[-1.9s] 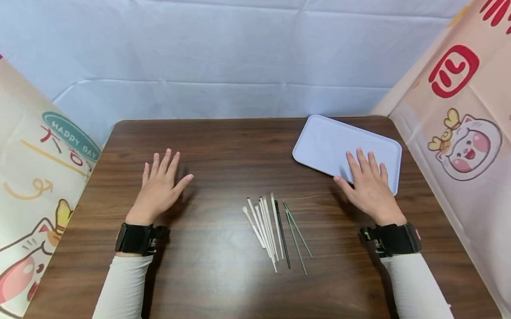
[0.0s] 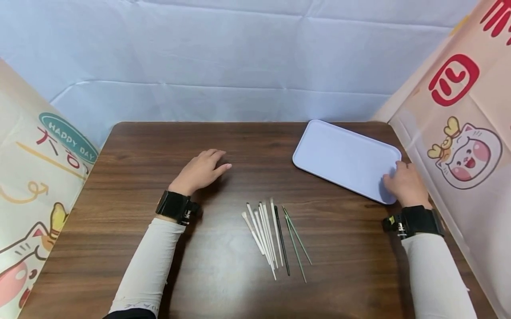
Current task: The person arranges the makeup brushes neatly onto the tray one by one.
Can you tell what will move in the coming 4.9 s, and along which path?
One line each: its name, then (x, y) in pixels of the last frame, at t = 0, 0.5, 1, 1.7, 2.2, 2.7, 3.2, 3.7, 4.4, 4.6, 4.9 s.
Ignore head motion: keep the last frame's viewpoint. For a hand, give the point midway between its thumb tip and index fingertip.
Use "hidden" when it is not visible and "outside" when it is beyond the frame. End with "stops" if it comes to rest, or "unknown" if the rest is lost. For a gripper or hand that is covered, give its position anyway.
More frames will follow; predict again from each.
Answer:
pale blue rectangular tray: (347, 160) (344, 161) (340, 161) (313, 157) (287, 155) (273, 154) (258, 152) (254, 150) stops
left hand: (234, 159) (237, 155) (244, 156) (247, 156) (248, 152) (231, 150) (216, 150) (211, 147) stops

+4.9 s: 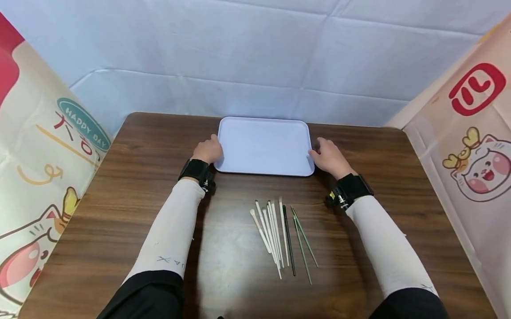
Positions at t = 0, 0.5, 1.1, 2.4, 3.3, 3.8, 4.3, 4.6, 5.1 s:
thin green makeup brush: (304, 237) (304, 237) (304, 237) (304, 237) (305, 236) (305, 232) (307, 222) (307, 214) (308, 195)
right hand: (320, 145) (323, 159) (320, 187) (312, 232) (313, 234) (313, 230) (314, 221) (315, 212) (316, 194)

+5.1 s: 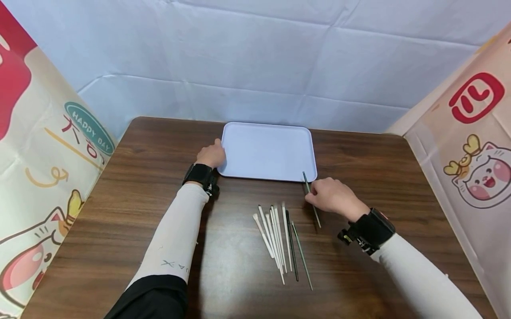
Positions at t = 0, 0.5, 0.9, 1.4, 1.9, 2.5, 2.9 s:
thin green makeup brush: (311, 199) (310, 179) (306, 167) (308, 159) (307, 155) stops
right hand: (319, 198) (315, 179) (312, 167) (317, 155) (316, 152) stops

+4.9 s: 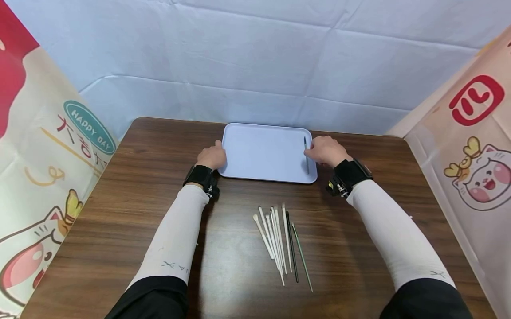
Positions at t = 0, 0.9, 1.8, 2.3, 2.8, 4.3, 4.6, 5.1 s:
right hand: (317, 156) (315, 177) (313, 203) (312, 213) (311, 225) (309, 247) (309, 247) (311, 244)

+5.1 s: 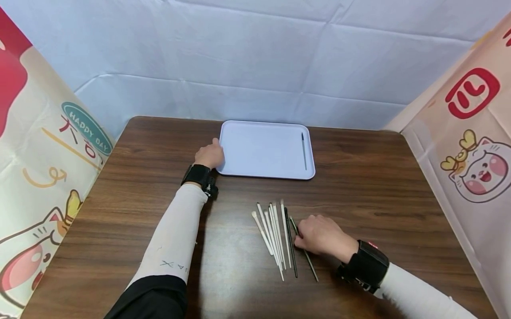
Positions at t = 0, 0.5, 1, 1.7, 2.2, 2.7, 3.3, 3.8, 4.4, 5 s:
thin green makeup brush: (304, 249) (304, 244) (307, 237) (307, 228) (305, 213) (304, 200) (300, 185) (299, 176) (298, 167) (296, 159)
right hand: (310, 240) (311, 236) (313, 229) (312, 222) (312, 207) (310, 193) (305, 179) (306, 168) (304, 162) (303, 151)

